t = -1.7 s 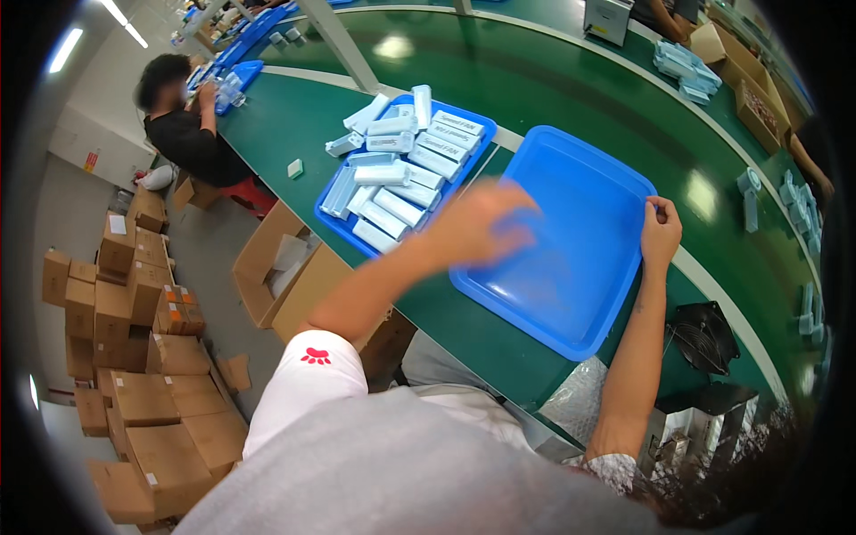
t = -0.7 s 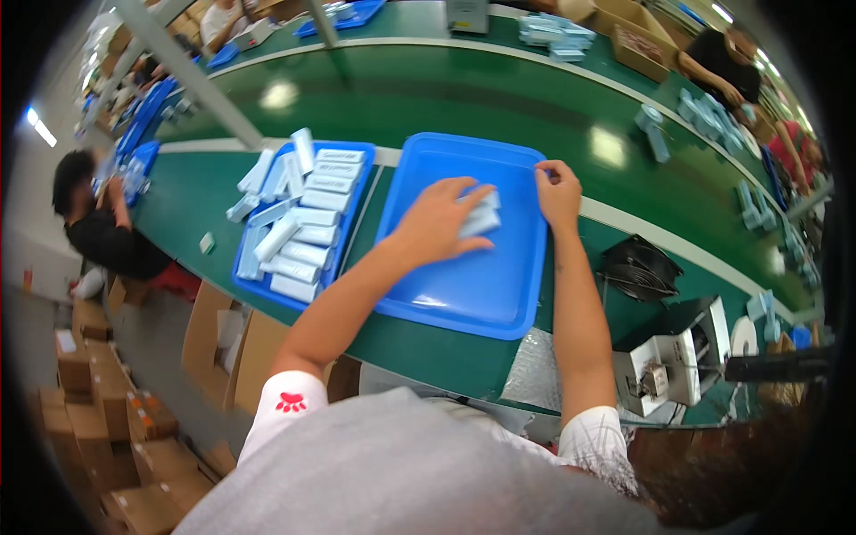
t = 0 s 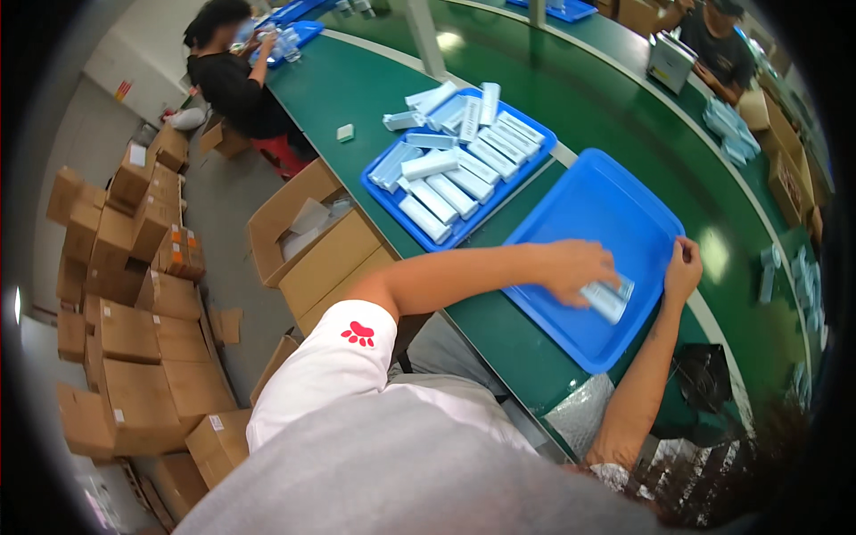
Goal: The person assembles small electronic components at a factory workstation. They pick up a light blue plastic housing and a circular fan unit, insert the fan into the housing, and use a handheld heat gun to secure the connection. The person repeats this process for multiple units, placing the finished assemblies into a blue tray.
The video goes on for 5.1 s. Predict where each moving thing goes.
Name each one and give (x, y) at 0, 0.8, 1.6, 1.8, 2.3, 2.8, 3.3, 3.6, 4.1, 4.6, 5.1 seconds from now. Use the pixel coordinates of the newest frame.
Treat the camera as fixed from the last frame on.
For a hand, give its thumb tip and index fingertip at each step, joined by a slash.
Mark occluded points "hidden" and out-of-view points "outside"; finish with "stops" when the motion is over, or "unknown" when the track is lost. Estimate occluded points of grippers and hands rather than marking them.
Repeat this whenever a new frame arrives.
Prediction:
pair of light blue housings: (607, 294) (580, 311) (580, 311) (580, 311) (580, 311) (580, 311) (580, 311) (580, 311) (573, 310) (564, 289) (559, 289)
light blue plastic housing: (403, 120) (419, 109) (422, 86) (465, 104) hidden hidden hidden hidden hidden hidden hidden
left hand: (581, 306)/(613, 289) (429, 126)/(423, 119) (428, 98)/(417, 86) (464, 118)/(458, 101) (557, 359)/(569, 352) (494, 459)/(498, 457) (486, 454)/(491, 452) (491, 462)/(497, 460) (505, 472)/(513, 470) (509, 471)/(521, 471) (505, 479)/(515, 483)
right hand: (679, 242)/(678, 238) (681, 248)/(680, 245) (674, 245)/(674, 243) (676, 246)/(676, 243) (671, 244)/(671, 242) (670, 245)/(671, 241) (669, 247)/(669, 244) (656, 243)/(670, 225) (576, 324)/(592, 286) (565, 298)/(577, 276) (562, 298)/(574, 281)

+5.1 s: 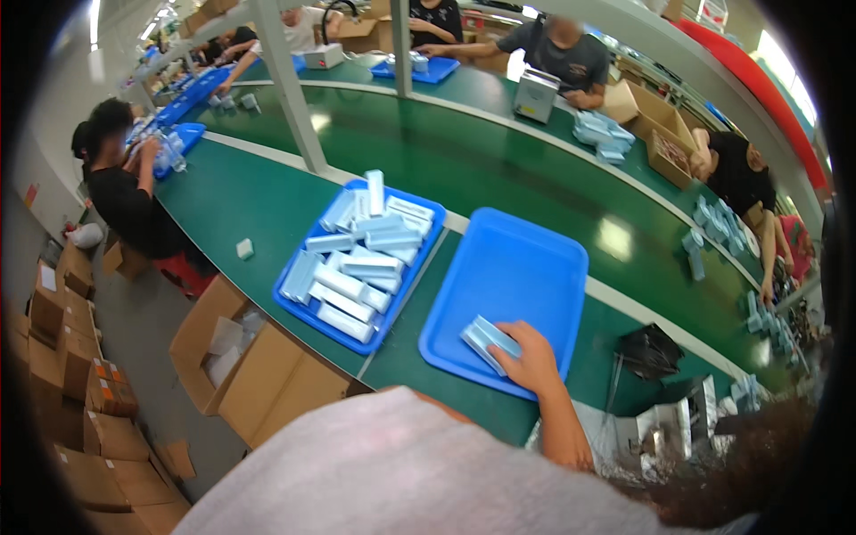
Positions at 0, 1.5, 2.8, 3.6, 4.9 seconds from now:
empty blue plastic tray: (506, 298) (506, 298) (515, 312) (537, 171) (402, 70)
pair of light blue housings: (490, 344) (411, 306) (356, 247) hidden hidden
left hand: (515, 513)/(526, 512) (474, 385)/(481, 366) (469, 378)/(475, 361) (498, 208)/(500, 198) (558, 237)/(558, 219)
right hand: (495, 350)/(499, 331) (420, 309)/(418, 286) (363, 252)/(364, 240) (577, 281)/(576, 280) (546, 293)/(545, 292)

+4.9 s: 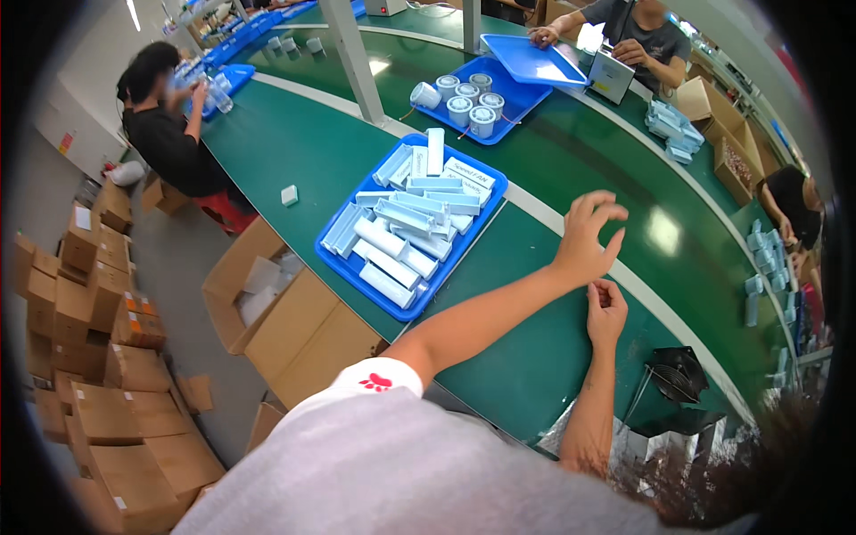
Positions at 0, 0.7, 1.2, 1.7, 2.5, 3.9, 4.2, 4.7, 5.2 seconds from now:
blue tray of fan units: (481, 100) (476, 100) (549, 127) (589, 231) (582, 309) stops
light blue plastic housing: hidden hidden hidden hidden (527, 438) (602, 471) (587, 440) (582, 423) (582, 420)
round light blue fan unit: (459, 110) (459, 110) (459, 110) (459, 110) (459, 110) (508, 345) (515, 354) (516, 372) (517, 386)
left hand: (617, 233)/(621, 213) (541, 218)/(536, 215) (538, 212)/(531, 207) (547, 224)/(545, 217) (499, 443)/(508, 450) (548, 378)/(554, 369) (545, 391)/(555, 380) (546, 429)/(562, 389) (552, 427)/(571, 392)
right hand: (592, 285)/(591, 283) (505, 140)/(505, 146) (605, 168)/(600, 171) (636, 293)/(636, 282) (542, 437)/(540, 409) (574, 462)/(615, 459) (562, 446)/(605, 435) (562, 427)/(600, 412) (557, 426)/(597, 409)

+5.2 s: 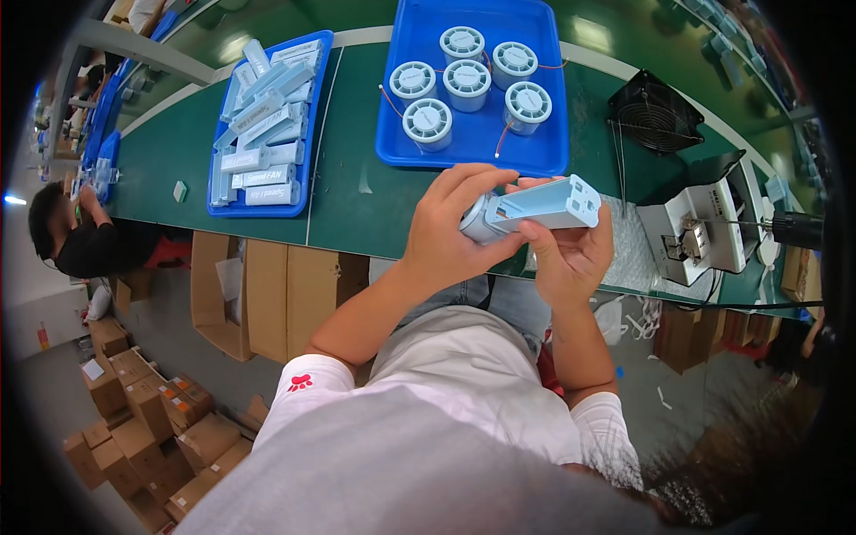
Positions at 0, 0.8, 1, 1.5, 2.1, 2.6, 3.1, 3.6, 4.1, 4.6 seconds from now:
light blue plastic housing: (544, 205) (615, 240) (606, 235) (624, 241) (631, 245) (633, 250) (632, 251) (621, 226) (626, 242) (634, 250)
round light blue fan unit: (480, 218) (531, 228) (522, 229) (545, 243) (556, 253) (561, 257) (561, 261) (537, 229) (550, 246) (571, 257)
black electric screwdriver: (798, 230) (798, 230) (814, 261) (796, 274) (765, 251) (764, 257) (761, 266) (795, 316) (794, 262) (773, 268)
left hand: (520, 237)/(511, 178) (590, 253)/(599, 224) (590, 255)/(596, 227) (601, 257)/(606, 229) (604, 260)/(608, 231) (606, 261)/(608, 233) (606, 265)/(610, 235) (597, 250)/(601, 224) (600, 257)/(605, 230) (608, 264)/(611, 235)

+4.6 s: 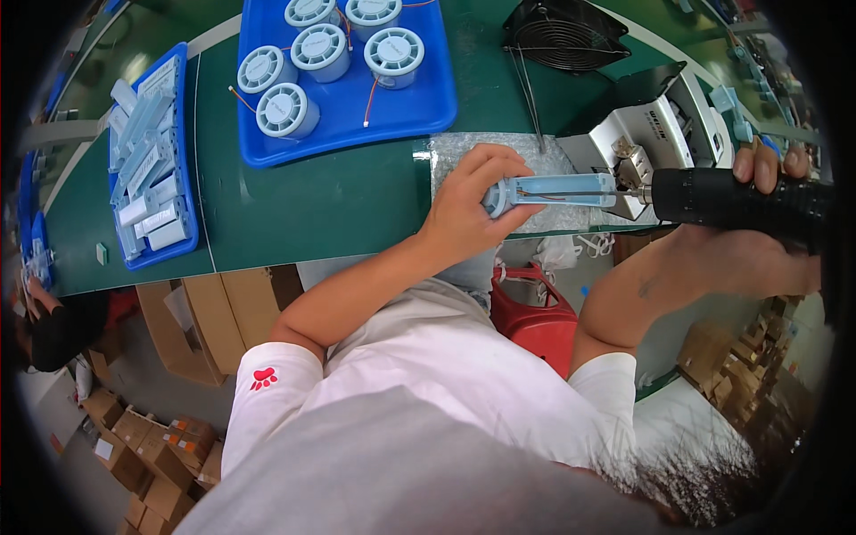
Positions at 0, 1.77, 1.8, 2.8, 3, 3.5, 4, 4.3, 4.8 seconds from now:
light blue plastic housing: (560, 190) (555, 193) (552, 194) (555, 190) (555, 192) (565, 195) (564, 208) (550, 190) (548, 179)
round light blue fan unit: (498, 198) (498, 201) (494, 202) (497, 199) (495, 200) (503, 201) (505, 206) (528, 208) (510, 217)
black electric screwdriver: (740, 201) (772, 249) (767, 258) (761, 223) (758, 262) (743, 205) (746, 259) (781, 218) (802, 177)
left hand: (532, 210)/(528, 178) (526, 209)/(527, 176) (525, 209)/(526, 176) (528, 207)/(525, 177) (528, 209)/(525, 177) (535, 209)/(530, 178) (523, 212)/(528, 181) (505, 196)/(503, 167) (487, 193)/(486, 175)

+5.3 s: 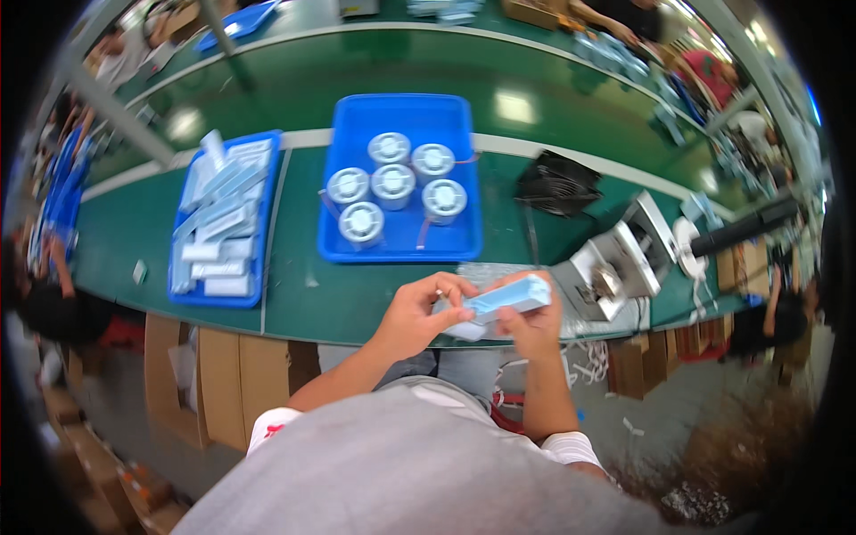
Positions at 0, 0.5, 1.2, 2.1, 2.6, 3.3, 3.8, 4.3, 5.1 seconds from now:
light blue plastic housing: (510, 297) (539, 67) (398, 96) hidden hidden hidden hidden hidden hidden
round light blue fan unit: (463, 321) (486, 96) (386, 73) hidden hidden hidden hidden hidden hidden
round light blue fan unit: (361, 223) (361, 223) (360, 225) (428, 327) (459, 351) (459, 338) (460, 340) (472, 319) (500, 310)
light blue plastic housing: hidden hidden hidden (530, 304) (531, 268) (550, 308) (566, 309) (533, 308) (524, 293)
left hand: (469, 312)/(455, 305) (384, 262)/(369, 216) (377, 243)/(345, 202) (439, 334)/(450, 308) (469, 362)/(486, 340) (467, 349)/(486, 325) (466, 351)/(485, 327) (483, 347)/(496, 293) (516, 327)/(506, 276)
right hand: (496, 310)/(512, 273) (525, 49)/(549, 38) (294, 150)/(282, 133) (525, 314)/(554, 280) (536, 271)/(552, 238) (534, 320)/(577, 269) (546, 321)/(590, 274) (517, 325)/(544, 280) (509, 313)/(525, 278)

